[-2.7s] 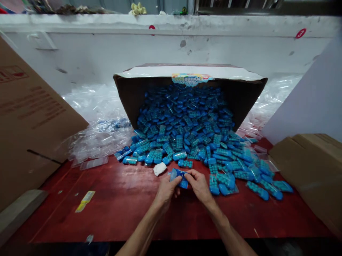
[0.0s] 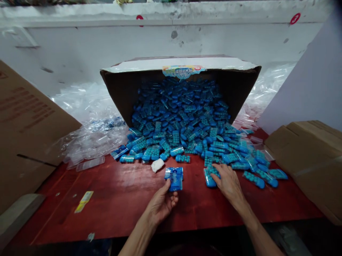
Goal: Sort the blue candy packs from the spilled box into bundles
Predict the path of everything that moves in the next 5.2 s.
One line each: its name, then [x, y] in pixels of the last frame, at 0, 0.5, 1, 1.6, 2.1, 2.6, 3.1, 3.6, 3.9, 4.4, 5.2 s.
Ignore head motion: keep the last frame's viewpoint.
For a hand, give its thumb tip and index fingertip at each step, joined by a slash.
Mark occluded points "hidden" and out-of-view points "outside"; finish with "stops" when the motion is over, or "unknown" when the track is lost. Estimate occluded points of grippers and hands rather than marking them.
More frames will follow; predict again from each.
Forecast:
blue printed wrapper sleeve: [176, 180] [175, 178] [175, 179] [175, 180] [176, 181] [173, 181] [174, 181] [176, 180] [172, 180] [97, 200] [98, 199]
blue candy pack: [215, 171] [190, 183] [189, 185] [190, 186] [184, 186] [176, 187] [177, 185] [177, 182] [173, 182] [97, 200] [99, 199]
left hand: [171, 180]/[173, 187] [171, 178]/[174, 184] [169, 177]/[173, 183] [172, 177]/[174, 184] [175, 180]/[179, 183] [173, 177]/[177, 177] [174, 183]/[181, 178] [177, 183]/[180, 181] [170, 181]/[175, 179] [115, 197]/[126, 189] [175, 173]/[175, 175]
right hand: [213, 173]/[212, 166] [189, 188]/[184, 178] [188, 191]/[183, 180] [187, 192]/[183, 182] [185, 190]/[181, 181] [182, 192]/[178, 178] [186, 191]/[180, 173] [187, 183]/[181, 175] [185, 182]/[179, 176] [177, 170]/[176, 173] [177, 170]/[177, 174]

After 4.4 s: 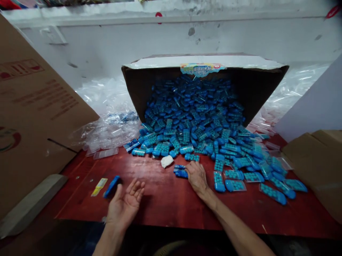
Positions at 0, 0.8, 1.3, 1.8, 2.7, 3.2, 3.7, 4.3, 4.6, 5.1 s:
blue candy pack: [192, 157] [192, 157] [192, 157] [190, 157] [200, 161] [199, 167] [199, 171] [198, 174] [196, 175] [190, 180]
left hand: [127, 186]/[137, 180] [185, 170]/[185, 172] [186, 166]/[185, 170] [180, 166]/[181, 172] [178, 172]/[182, 178] [178, 173]/[181, 177] [179, 174]/[181, 179] [178, 175]/[180, 179] [177, 176]/[179, 179] [182, 177]/[184, 177]
right hand: [186, 168]/[184, 170] [187, 168]/[186, 172] [189, 166]/[190, 172] [191, 159]/[191, 162] [200, 158]/[198, 151] [200, 164]/[201, 157] [201, 168]/[204, 162] [200, 173]/[202, 164] [201, 176]/[202, 166] [195, 188]/[195, 179]

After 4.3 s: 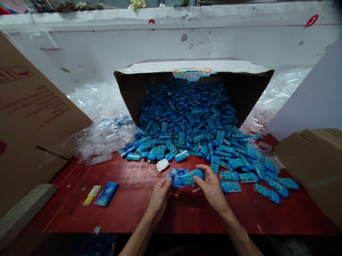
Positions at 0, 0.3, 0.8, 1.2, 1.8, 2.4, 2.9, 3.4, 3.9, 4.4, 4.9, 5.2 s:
blue printed wrapper sleeve: [178, 179] [177, 180] [176, 180] [176, 181] [180, 180] [178, 182] [172, 183] [154, 180] [122, 174] stops
blue candy pack: [193, 177] [191, 178] [185, 184] [183, 189] [184, 186] [180, 185] [173, 184] [155, 179] [122, 173] stops
left hand: [173, 179]/[176, 183] [172, 180]/[175, 183] [177, 180]/[179, 181] [177, 183]/[181, 176] [182, 186]/[190, 186] [180, 184]/[187, 189] [174, 183]/[180, 185] [152, 181]/[158, 179] [169, 181]/[169, 181] [166, 170]/[165, 165] [166, 168]/[166, 168] [167, 173]/[168, 167]
right hand: [195, 176]/[197, 167] [196, 179]/[197, 169] [190, 191]/[191, 182] [189, 195]/[188, 178] [187, 194]/[187, 174] [191, 185]/[184, 178] [176, 197]/[177, 177] [181, 187]/[177, 177] [184, 173]/[182, 175] [179, 171]/[176, 169] [174, 168]/[174, 170] [182, 175]/[182, 177]

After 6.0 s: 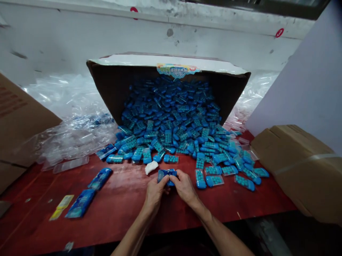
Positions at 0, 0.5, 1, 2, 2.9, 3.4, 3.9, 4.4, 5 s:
blue candy pack: [200, 178] [200, 178] [200, 178] hidden [183, 185] [179, 188] [177, 188] [170, 188] [169, 185]
left hand: [169, 176]/[168, 180] [170, 178]/[170, 183] [167, 179]/[168, 185] [161, 178]/[164, 182] [161, 180]/[164, 186] [160, 180]/[164, 183] [163, 179]/[165, 183] [164, 181]/[169, 180] [167, 183]/[173, 184]
right hand: [171, 175]/[171, 180] [176, 176]/[178, 185] [175, 175]/[175, 176] [186, 179]/[187, 168] [187, 192]/[179, 180] [185, 195]/[175, 184] [184, 196]/[175, 185] [177, 193]/[173, 178] [176, 190]/[173, 174]

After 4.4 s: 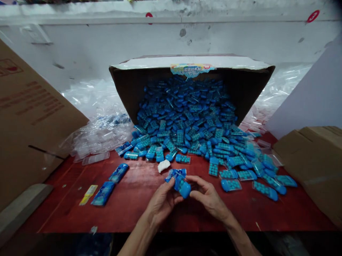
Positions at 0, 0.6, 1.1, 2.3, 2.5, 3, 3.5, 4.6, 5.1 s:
blue printed wrapper sleeve: [176, 179] [178, 180] [180, 182] [123, 178] stops
blue candy pack: [182, 187] [181, 184] [182, 185] [124, 179] stops
blue printed wrapper sleeve: hidden hidden hidden [176, 176] [178, 177] [178, 178] [182, 183] [181, 183] [177, 180]
blue candy pack: [214, 166] [214, 166] [214, 166] [214, 166] [214, 166] [214, 166] [212, 165] [196, 182] [193, 181]
left hand: [177, 179]/[181, 179] [179, 182]/[185, 184] [181, 185]/[187, 185] [175, 178]/[175, 177] [177, 177]/[178, 179] [180, 175]/[180, 181] [177, 178]/[177, 185] [174, 181]/[176, 191] [170, 180]/[173, 189]
right hand: [190, 193]/[185, 178] [188, 190]/[185, 173] [188, 193]/[184, 176] [183, 175]/[181, 177] [182, 177]/[181, 173] [183, 175]/[184, 183] [210, 165]/[214, 159] [199, 174]/[195, 170] [199, 181]/[197, 171]

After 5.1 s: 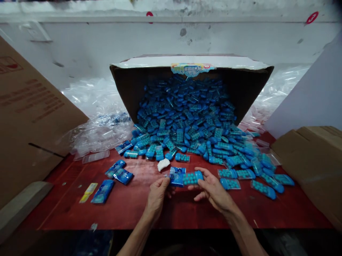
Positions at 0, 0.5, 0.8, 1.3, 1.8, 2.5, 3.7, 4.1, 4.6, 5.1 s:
blue candy pack: [192, 178] [192, 177] [189, 177] [182, 174] [181, 176] [181, 176] [177, 174] [177, 175] [179, 176] [179, 177]
left hand: [170, 178]/[173, 186] [171, 174]/[173, 179] [174, 173]/[176, 176] [176, 169]/[178, 170] [179, 173]/[184, 171] [180, 175]/[186, 177] [176, 171]/[177, 170] [176, 172]/[179, 172] [179, 175]/[181, 173] [177, 175]/[182, 174]
right hand: [198, 179]/[196, 169] [196, 178]/[197, 169] [192, 179]/[194, 170] [187, 177]/[184, 168] [186, 190]/[180, 161] [186, 188]/[181, 165] [182, 181]/[185, 168] [182, 184]/[185, 166] [185, 186]/[185, 167] [186, 184]/[185, 168]

